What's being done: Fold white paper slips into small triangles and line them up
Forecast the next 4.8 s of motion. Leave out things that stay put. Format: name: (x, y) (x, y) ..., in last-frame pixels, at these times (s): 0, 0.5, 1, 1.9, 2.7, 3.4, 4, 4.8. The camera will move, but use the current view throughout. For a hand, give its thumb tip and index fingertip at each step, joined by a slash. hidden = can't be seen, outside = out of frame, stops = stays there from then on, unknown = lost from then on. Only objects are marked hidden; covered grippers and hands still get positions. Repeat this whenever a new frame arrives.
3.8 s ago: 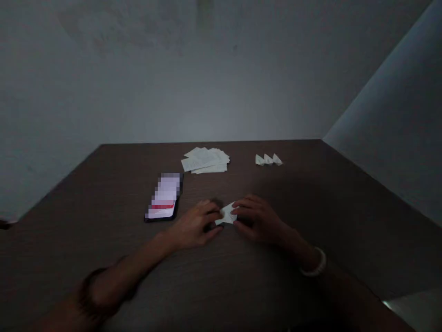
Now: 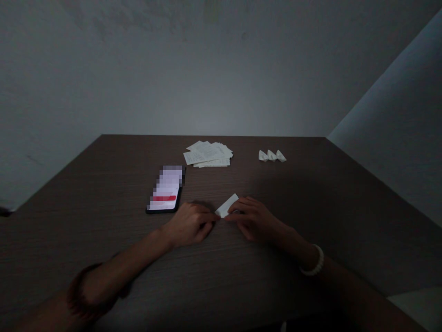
white paper slip: (227, 207) (227, 206) (228, 206) (232, 209) (230, 206) (229, 205) (234, 209) (235, 209)
left hand: (212, 222)/(221, 222) (212, 222)/(221, 222) (215, 226)/(223, 218) (214, 220)/(223, 216) (230, 219)/(226, 215) (234, 218)/(234, 218) (232, 215)/(233, 218) (232, 211)/(234, 215)
right hand: (239, 222)/(226, 222) (237, 222)/(226, 221) (238, 221)/(226, 220) (239, 209)/(230, 193) (240, 204)/(238, 186) (236, 206)/(233, 191) (249, 219)/(241, 220) (246, 221)/(241, 222)

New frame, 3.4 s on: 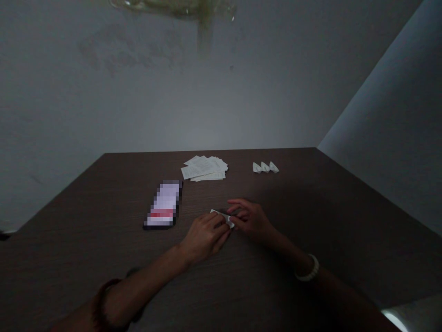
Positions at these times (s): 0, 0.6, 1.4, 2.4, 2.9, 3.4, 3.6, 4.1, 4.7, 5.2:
left hand: (229, 231)/(229, 231) (227, 227)/(229, 230) (227, 223)/(229, 227) (221, 233)/(230, 232) (222, 233)/(230, 231) (221, 235)/(232, 228) (221, 235)/(231, 228) (221, 236)/(231, 229) (220, 236)/(227, 231) (211, 228)/(222, 226)
right hand: (231, 219)/(228, 203) (243, 230)/(236, 232) (241, 233)/(235, 235) (240, 232)/(233, 231) (241, 233)/(232, 231) (240, 232)/(234, 231) (240, 231)/(233, 230) (240, 231)/(233, 229) (240, 232)/(232, 230) (240, 232)/(235, 232)

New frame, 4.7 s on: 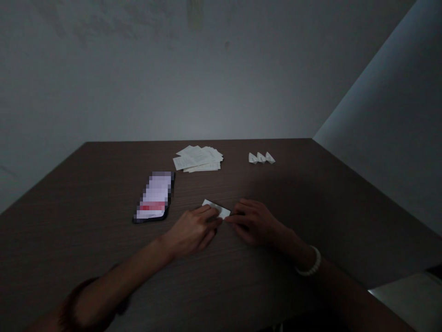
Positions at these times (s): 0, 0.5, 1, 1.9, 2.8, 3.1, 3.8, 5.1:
white paper slip: (219, 209) (218, 215) (218, 218) (220, 221) (222, 221) (221, 221) (222, 221) (221, 214)
left hand: (215, 230)/(222, 224) (204, 222)/(216, 219) (205, 214)/(213, 206) (213, 217)/(221, 216) (219, 216)/(219, 219) (213, 220)/(217, 223) (213, 222)/(214, 222) (215, 227)/(216, 226)
right hand: (235, 225)/(227, 223) (235, 225)/(230, 225) (231, 219)/(233, 221) (229, 216)/(226, 217) (231, 214)/(227, 216) (231, 216)/(228, 217) (228, 218)/(228, 214) (234, 226)/(225, 223)

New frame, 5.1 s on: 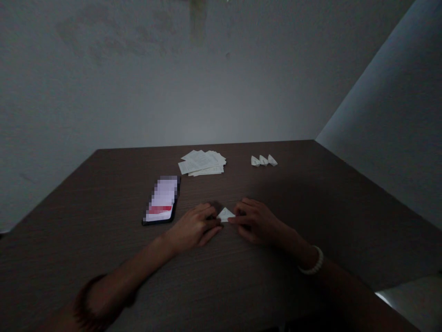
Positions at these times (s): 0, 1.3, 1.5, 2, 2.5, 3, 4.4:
left hand: (220, 228)/(221, 227) (219, 220)/(220, 216) (218, 220)/(221, 215) (218, 218)/(220, 217) (217, 216)/(218, 219) (217, 219)/(217, 223) (214, 226)/(219, 225)
right hand: (238, 227)/(229, 224) (228, 222)/(229, 217) (229, 221)/(228, 213) (229, 220)/(226, 217) (229, 219)/(225, 218) stops

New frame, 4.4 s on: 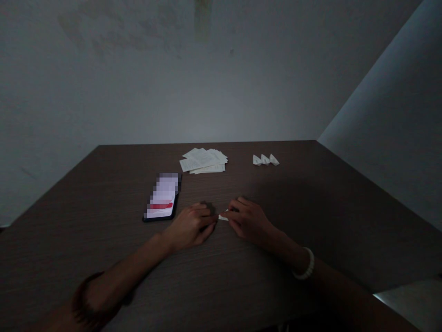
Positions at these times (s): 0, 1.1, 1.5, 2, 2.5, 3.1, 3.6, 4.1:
left hand: (215, 223)/(219, 223) (215, 225)/(217, 226) (213, 217)/(215, 217) (222, 236)/(225, 204) (225, 229)/(229, 222) (220, 227)/(225, 227) (220, 222)/(220, 224) (221, 219)/(219, 223)
right hand: (231, 219)/(224, 218) (230, 217)/(224, 214) (239, 213)/(228, 210) (234, 221)/(228, 218) (235, 219)/(227, 211) (237, 221)/(230, 215) (232, 223)/(226, 221) (234, 225)/(223, 226)

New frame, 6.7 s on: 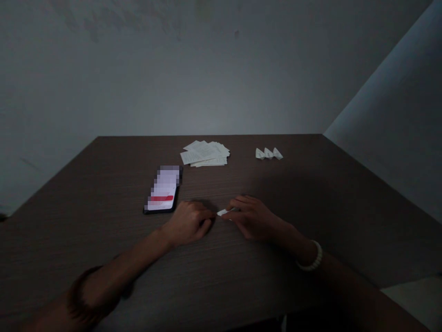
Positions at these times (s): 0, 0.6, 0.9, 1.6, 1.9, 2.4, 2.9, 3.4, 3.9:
white paper slip: (224, 212) (226, 215) (231, 212) (227, 203) (220, 195) (217, 195) (217, 198) (217, 206) (220, 207)
left hand: (210, 218)/(215, 219) (215, 221)/(214, 223) (217, 217)/(216, 220) (215, 206)/(215, 209) (207, 198)/(207, 200) (210, 197)/(208, 197) (212, 201)/(213, 197) (211, 203)/(215, 197) (214, 207)/(216, 200)
right hand: (235, 221)/(222, 218) (235, 217)/(223, 215) (243, 207)/(239, 204) (241, 200)/(240, 199) (233, 194)/(233, 195) (227, 201)/(228, 200) (226, 206)/(224, 200) (222, 210)/(218, 200) (226, 205)/(223, 202)

